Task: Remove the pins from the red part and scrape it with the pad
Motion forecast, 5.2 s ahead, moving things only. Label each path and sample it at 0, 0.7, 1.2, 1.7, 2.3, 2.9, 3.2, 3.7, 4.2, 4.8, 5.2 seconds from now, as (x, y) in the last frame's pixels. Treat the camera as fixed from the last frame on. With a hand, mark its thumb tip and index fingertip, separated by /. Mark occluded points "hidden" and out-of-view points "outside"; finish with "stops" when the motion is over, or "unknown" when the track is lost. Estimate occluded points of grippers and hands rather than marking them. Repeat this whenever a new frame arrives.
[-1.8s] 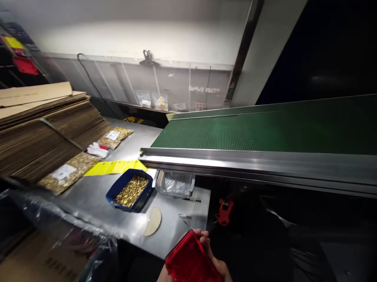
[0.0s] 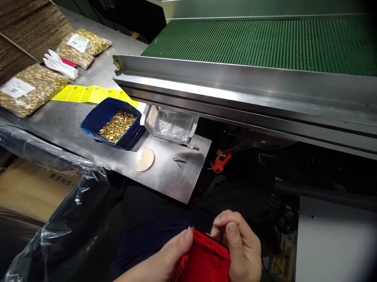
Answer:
red and black plastic housing: (204, 262) (203, 267) (204, 273) (204, 273) (204, 270) (199, 265) (178, 257) (164, 273) (170, 255) (178, 255) (180, 254)
small metal clippers: (180, 161) (180, 161) (180, 161) (180, 161) (180, 161) (180, 161) (180, 161) (181, 164) (175, 227) (181, 227) (201, 188)
left hand: (192, 228)/(214, 250) (192, 229)/(221, 250) (190, 235)/(218, 250) (194, 234)/(221, 259) (194, 232)/(220, 253) (190, 219)/(218, 236) (163, 242)/(189, 221) outside/(182, 231) (172, 253)/(192, 230) (188, 260)/(192, 245) (178, 253)/(194, 239)
right hand: (230, 223)/(214, 230) (229, 223)/(213, 230) (227, 223)/(210, 232) (229, 222)/(215, 234) (229, 219)/(213, 225) (232, 206)/(222, 211) (213, 175)/(209, 180) (179, 168)/(181, 166) (179, 237)/(176, 226) (185, 233)/(178, 226) (199, 192)/(200, 187)

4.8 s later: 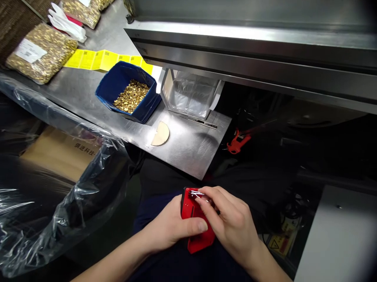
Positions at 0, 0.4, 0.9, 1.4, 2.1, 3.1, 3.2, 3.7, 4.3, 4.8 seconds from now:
red and black plastic housing: (197, 219) (199, 219) (195, 218) (173, 186) (177, 198) (157, 196) (159, 195) (168, 194) stops
small metal clippers: (199, 196) (218, 164) (215, 161) (192, 147) stops
beige half-round pad: (161, 134) (161, 134) (161, 134) (161, 134) (161, 134) (184, 190) (189, 195) (185, 203) stops
left hand: (209, 225)/(210, 213) (200, 218)/(211, 208) (190, 213)/(205, 203) (162, 167)/(180, 172) (167, 175)/(186, 176) (149, 180)/(164, 172) (152, 175)/(170, 172) (164, 174)/(178, 173) (167, 174)/(180, 176) (167, 174)/(180, 176)
right hand: (204, 202)/(196, 195) (216, 167)/(217, 163) (211, 165)/(211, 164) (187, 170)/(184, 164) (191, 178)/(186, 188) (181, 191)/(178, 191) (185, 201)/(184, 199) (186, 206)/(190, 207) stops

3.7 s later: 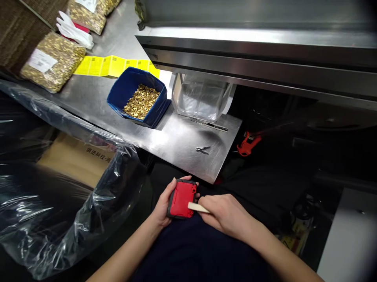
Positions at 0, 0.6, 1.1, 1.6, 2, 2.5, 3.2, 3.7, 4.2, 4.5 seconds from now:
beige half-round pad: (200, 208) (200, 203) (199, 205) (198, 205) (197, 209) (197, 197) (199, 201) (198, 197) (192, 202) (199, 201)

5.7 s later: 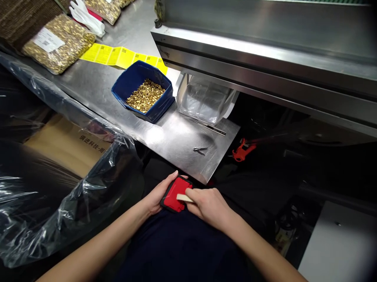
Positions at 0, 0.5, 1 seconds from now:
beige half-round pad: (186, 198) (194, 201) (193, 192)

